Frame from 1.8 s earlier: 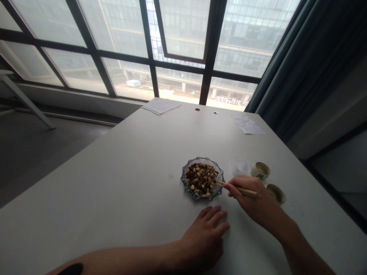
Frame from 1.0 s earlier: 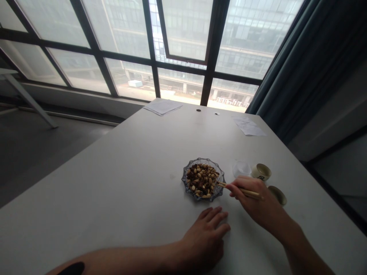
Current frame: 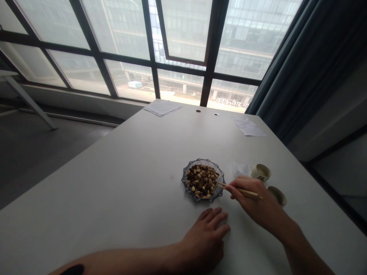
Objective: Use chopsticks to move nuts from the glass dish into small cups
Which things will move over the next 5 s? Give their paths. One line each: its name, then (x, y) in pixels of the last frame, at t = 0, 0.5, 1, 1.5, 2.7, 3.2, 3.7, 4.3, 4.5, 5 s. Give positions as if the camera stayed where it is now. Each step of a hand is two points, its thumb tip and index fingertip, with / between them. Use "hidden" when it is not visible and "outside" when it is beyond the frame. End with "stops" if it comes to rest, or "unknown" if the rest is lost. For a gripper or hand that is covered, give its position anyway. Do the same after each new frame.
pair of wooden chopsticks: (239, 191) (241, 190) (240, 189) (238, 189) (236, 189) (238, 185) (239, 184) (242, 184) (241, 184) (239, 185)
right hand: (227, 185)/(230, 198) (230, 183)/(235, 199) (228, 183)/(231, 197) (227, 185)/(229, 197) (225, 184)/(231, 198) (228, 177)/(233, 195) (229, 177)/(234, 193) (231, 177)/(234, 192) (232, 179)/(235, 192) (228, 180)/(233, 194)

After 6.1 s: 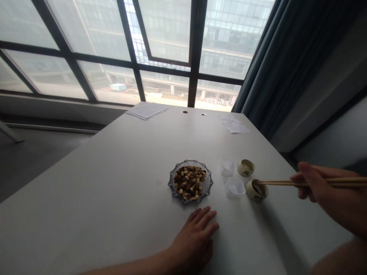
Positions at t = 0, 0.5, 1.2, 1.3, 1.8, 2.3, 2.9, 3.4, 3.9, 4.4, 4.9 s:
pair of wooden chopsticks: (311, 183) (292, 173) (218, 189) (221, 185) (221, 186) (222, 187) (219, 189) (223, 184) (219, 187) stops
right hand: (295, 166)/(293, 181) (273, 161)/(274, 171) (208, 186)/(213, 197) (211, 182)/(215, 194) (211, 182)/(215, 195) (211, 183)/(216, 196) (208, 185)/(212, 198) (211, 178)/(215, 191) (208, 183)/(213, 195) (206, 188)/(213, 201) (209, 184)/(215, 200)

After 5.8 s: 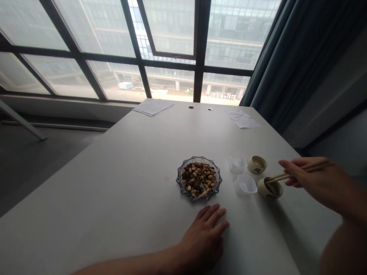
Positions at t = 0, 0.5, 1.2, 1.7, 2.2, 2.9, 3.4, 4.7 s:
pair of wooden chopsticks: (298, 173) (255, 187) (226, 189) (262, 183) (279, 178) (299, 172) (255, 183) (229, 186)
right hand: (279, 163)/(281, 170) (239, 177)/(239, 190) (214, 181)/(219, 197) (245, 171)/(243, 180) unknown

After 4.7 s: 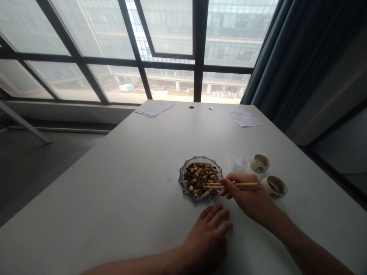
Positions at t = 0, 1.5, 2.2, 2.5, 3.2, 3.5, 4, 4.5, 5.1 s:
pair of wooden chopsticks: (232, 186) (237, 182) (232, 186) (231, 186) (234, 185) (231, 187) (247, 184) (278, 175) (314, 165)
right hand: (218, 178)/(221, 192) (226, 170)/(227, 187) (219, 182)/(224, 193) (219, 182)/(224, 195) (220, 179)/(223, 191) (218, 182)/(223, 197) (234, 172)/(232, 186) unknown

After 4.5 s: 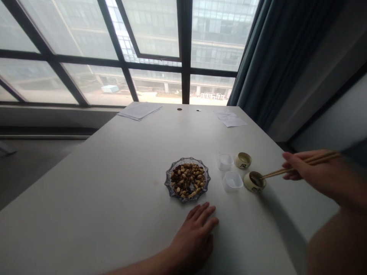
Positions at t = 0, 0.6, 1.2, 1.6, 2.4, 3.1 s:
pair of wooden chopsticks: (253, 171) (283, 160) (216, 182) (214, 182) (299, 169) (283, 161)

